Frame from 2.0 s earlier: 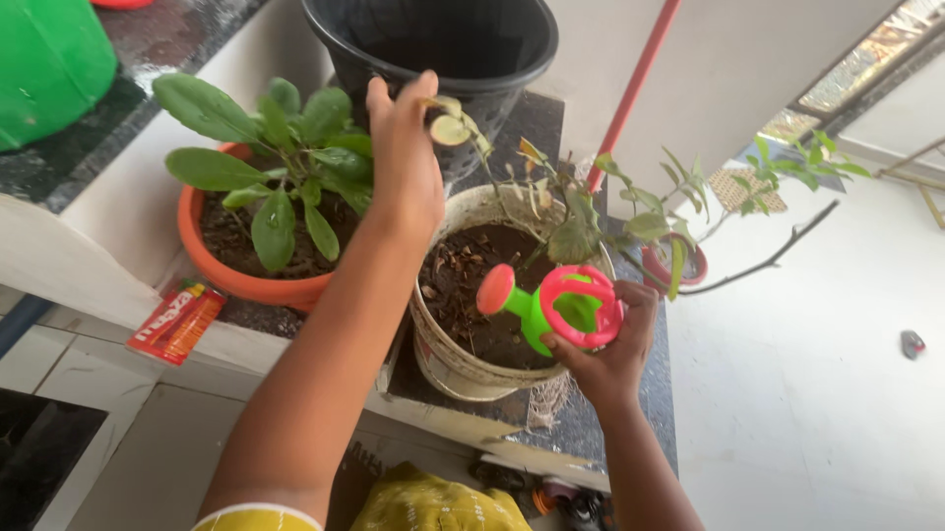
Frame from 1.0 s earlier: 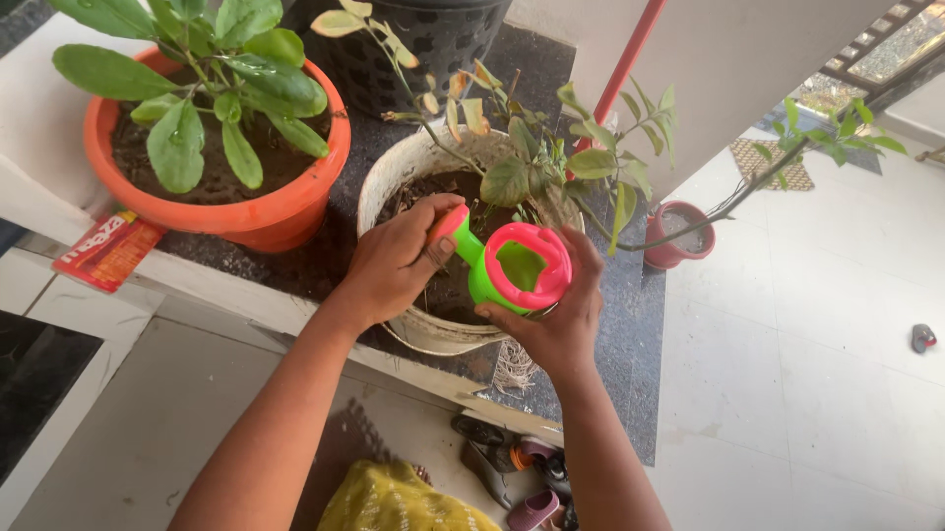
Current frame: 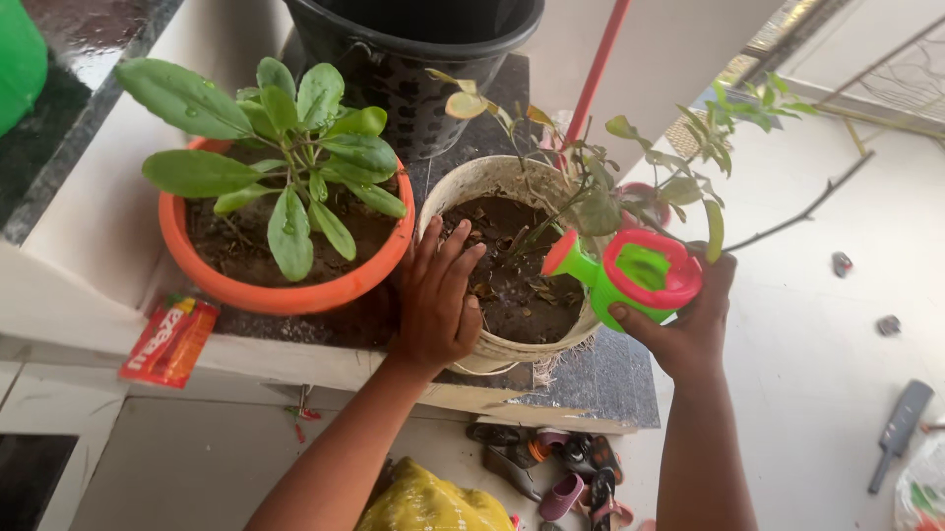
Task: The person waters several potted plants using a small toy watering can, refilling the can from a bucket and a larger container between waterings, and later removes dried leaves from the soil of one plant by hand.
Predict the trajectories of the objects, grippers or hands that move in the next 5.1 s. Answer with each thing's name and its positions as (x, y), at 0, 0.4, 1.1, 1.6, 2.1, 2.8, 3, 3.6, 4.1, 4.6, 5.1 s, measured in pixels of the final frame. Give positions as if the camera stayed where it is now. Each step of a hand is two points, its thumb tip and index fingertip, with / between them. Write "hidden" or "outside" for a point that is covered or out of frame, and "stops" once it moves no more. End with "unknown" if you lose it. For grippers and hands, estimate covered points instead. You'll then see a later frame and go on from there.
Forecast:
green and pink toy watering can: (638, 280) (623, 271) (687, 257) (667, 221) (687, 293) (713, 355) (637, 316) (451, 138) (376, 9) (451, 19) (318, 15)
left hand: (470, 293)/(479, 249) (462, 292)/(474, 239) (464, 292)/(474, 241) (462, 293)/(469, 239) (461, 296)/(467, 241) (276, 297)/(210, 269) (235, 273)/(176, 202) (223, 273)/(223, 214) (218, 271)/(224, 225) (191, 261)/(164, 216) (81, 201)/(78, 175)
right hand: (612, 305)/(690, 251) (590, 296)/(673, 250) (658, 279)/(729, 227) (638, 233)/(709, 185) (670, 309)/(739, 281) (725, 385)/(782, 338) (637, 359)/(719, 279) (425, 176)/(496, 39) (345, 51)/outside (412, 57)/outside (292, 63)/outside

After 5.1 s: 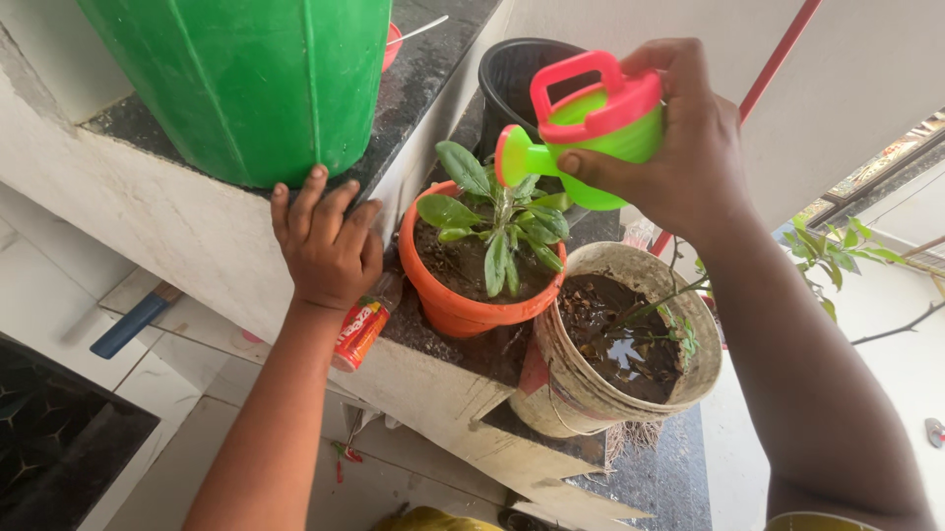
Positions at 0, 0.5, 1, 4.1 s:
green and pink toy watering can: (602, 139) (613, 105) (643, 93) hidden
left hand: (373, 217)/(374, 201) (367, 215)/(376, 199) (366, 216)/(374, 200) outside
right hand: (572, 160)/(642, 71) (584, 121)/(654, 42) (635, 88)/(699, 47) unknown

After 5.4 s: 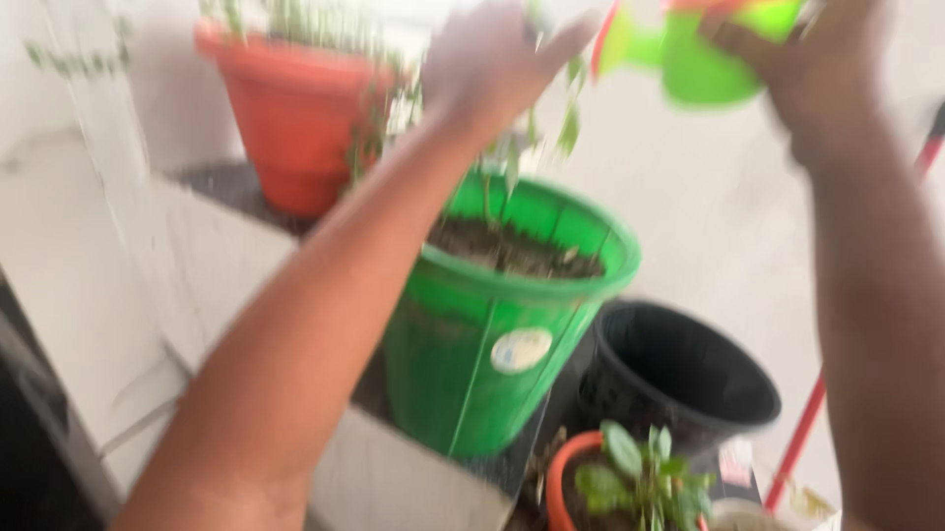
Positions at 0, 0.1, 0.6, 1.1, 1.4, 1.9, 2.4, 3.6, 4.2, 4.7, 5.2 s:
green and pink toy watering can: (718, 47) (738, 31) outside outside outside outside outside outside outside outside outside
left hand: (584, 36)/(520, 55) (559, 27)/(534, 29) (523, 69)/(531, 55) (525, 64)/(541, 62) (511, 57)/(526, 60) (502, 57)/(514, 64) (498, 51)/(505, 62) (476, 15)/(475, 48) (529, 79)/(505, 39) (507, 86)/(508, 39) (486, 68)/(481, 28)
right hand: (716, 33)/outside (717, 35)/outside outside outside outside outside outside outside outside (720, 19)/outside outside

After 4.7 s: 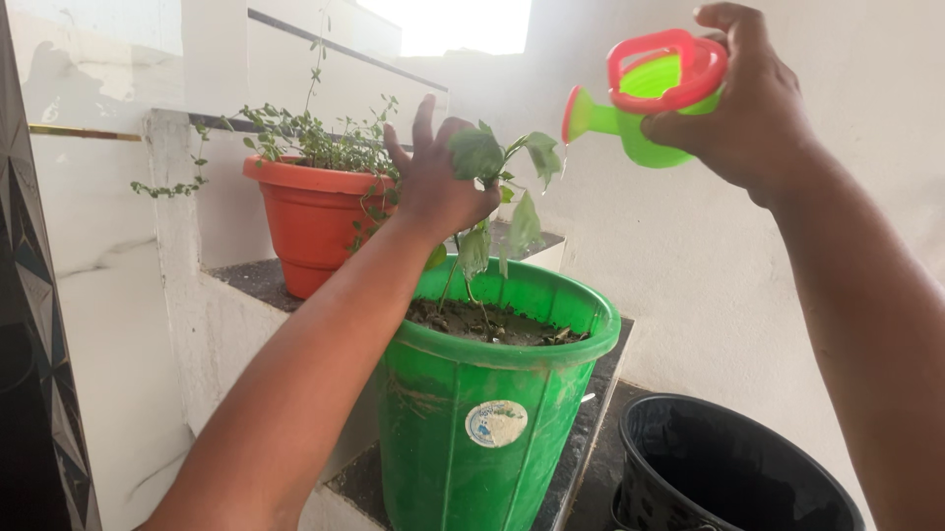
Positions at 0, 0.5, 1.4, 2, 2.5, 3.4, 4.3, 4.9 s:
green and pink toy watering can: (664, 103) (584, 45) (545, 56) (529, 58) (523, 75) (506, 98) (481, 91) (477, 73)
left hand: (493, 195)/(491, 159) (474, 181)/(470, 152) (457, 181)/(472, 177) (464, 168)/(460, 158) (462, 166)/(456, 153) (468, 170)/(461, 158) (458, 172)/(464, 148) (459, 174)/(465, 151)
right hand: (655, 130)/(720, 23) (594, 87)/outside (550, 101)/(553, 4) (554, 97)/(535, 11) (546, 109)/(527, 24) (531, 124)/(507, 48) (516, 81)/(506, 73) (510, 83)/(494, 89)

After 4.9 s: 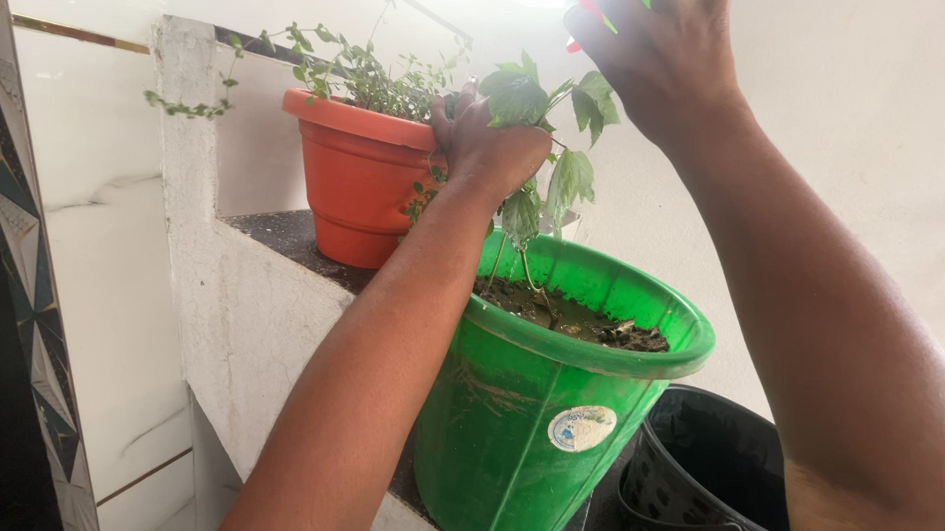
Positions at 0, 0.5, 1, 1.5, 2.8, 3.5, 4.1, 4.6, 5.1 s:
green and pink toy watering can: (598, 18) (671, 31) (711, 128) (755, 168) (618, 386) (642, 407) (642, 407) (642, 407) hidden
left hand: (530, 138)/(536, 112) (534, 145)/(537, 114) (556, 169)/(567, 145) (644, 233)/(634, 191) (674, 376)/(687, 285) (747, 356)/(700, 209) (520, 377)/(477, 254) outside outside
right hand: (622, 37)/(603, 42) (648, 78)/(631, 62) (685, 127)/(770, 83) (737, 222)/(790, 145) (603, 389)/(621, 345) (712, 424)/(817, 282) (549, 428)/(636, 274) outside outside

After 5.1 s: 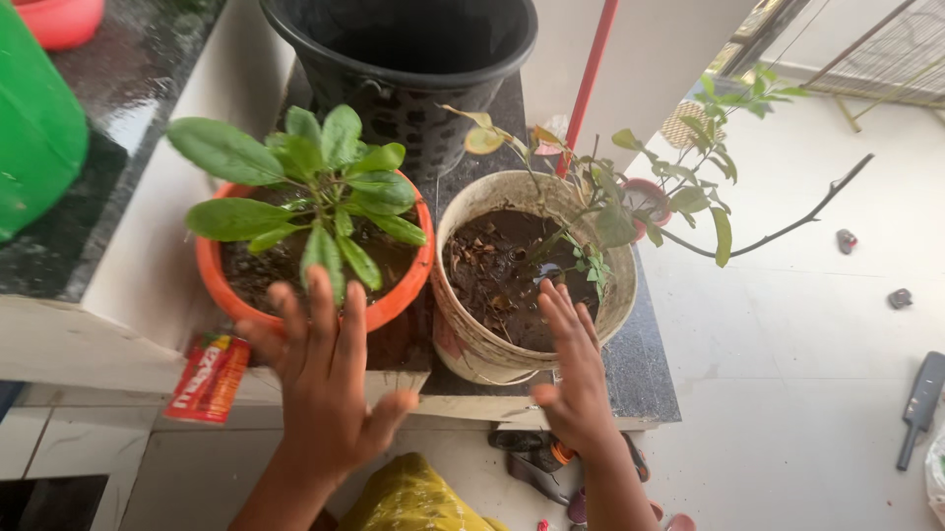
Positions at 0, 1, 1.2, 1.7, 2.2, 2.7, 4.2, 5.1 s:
left hand: (416, 401)/(356, 290) (411, 291)/(394, 341) (418, 273)/(402, 333) (421, 283)/(399, 331) (425, 288)/(400, 329) (427, 285)/(400, 324) (538, 299)/(526, 263) (495, 271)/(496, 264)
right hand: (532, 393)/(553, 296) (641, 348)/(602, 354) (662, 331)/(614, 355) (684, 325)/(631, 359) (608, 306)/(603, 332) (517, 321)/(502, 300) (555, 306)/(557, 295) (604, 293)/(599, 289)

